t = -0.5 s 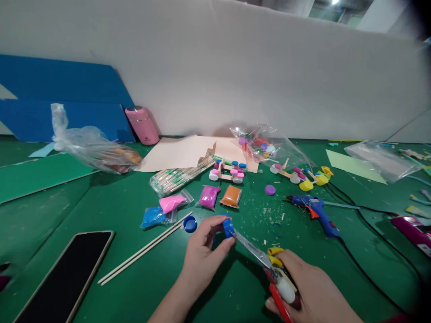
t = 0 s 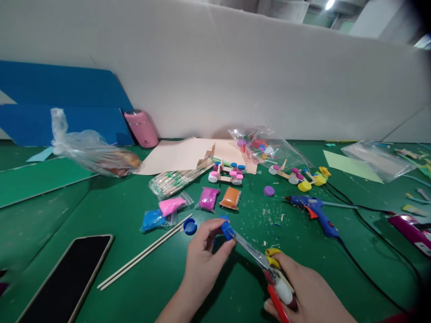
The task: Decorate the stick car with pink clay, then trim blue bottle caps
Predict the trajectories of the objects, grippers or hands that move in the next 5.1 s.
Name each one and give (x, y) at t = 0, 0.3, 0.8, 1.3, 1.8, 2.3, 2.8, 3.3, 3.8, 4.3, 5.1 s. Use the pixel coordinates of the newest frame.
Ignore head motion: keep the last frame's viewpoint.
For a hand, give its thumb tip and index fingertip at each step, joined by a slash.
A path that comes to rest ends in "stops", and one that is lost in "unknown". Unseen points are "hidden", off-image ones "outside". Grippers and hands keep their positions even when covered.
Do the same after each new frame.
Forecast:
right hand: (272, 304)/(273, 276) (272, 299)/(275, 281) (271, 297)/(274, 279) (269, 295)/(276, 277) (266, 294)/(271, 272) (266, 284)/(271, 276) (269, 298)/(275, 282) (266, 293)/(271, 277) stops

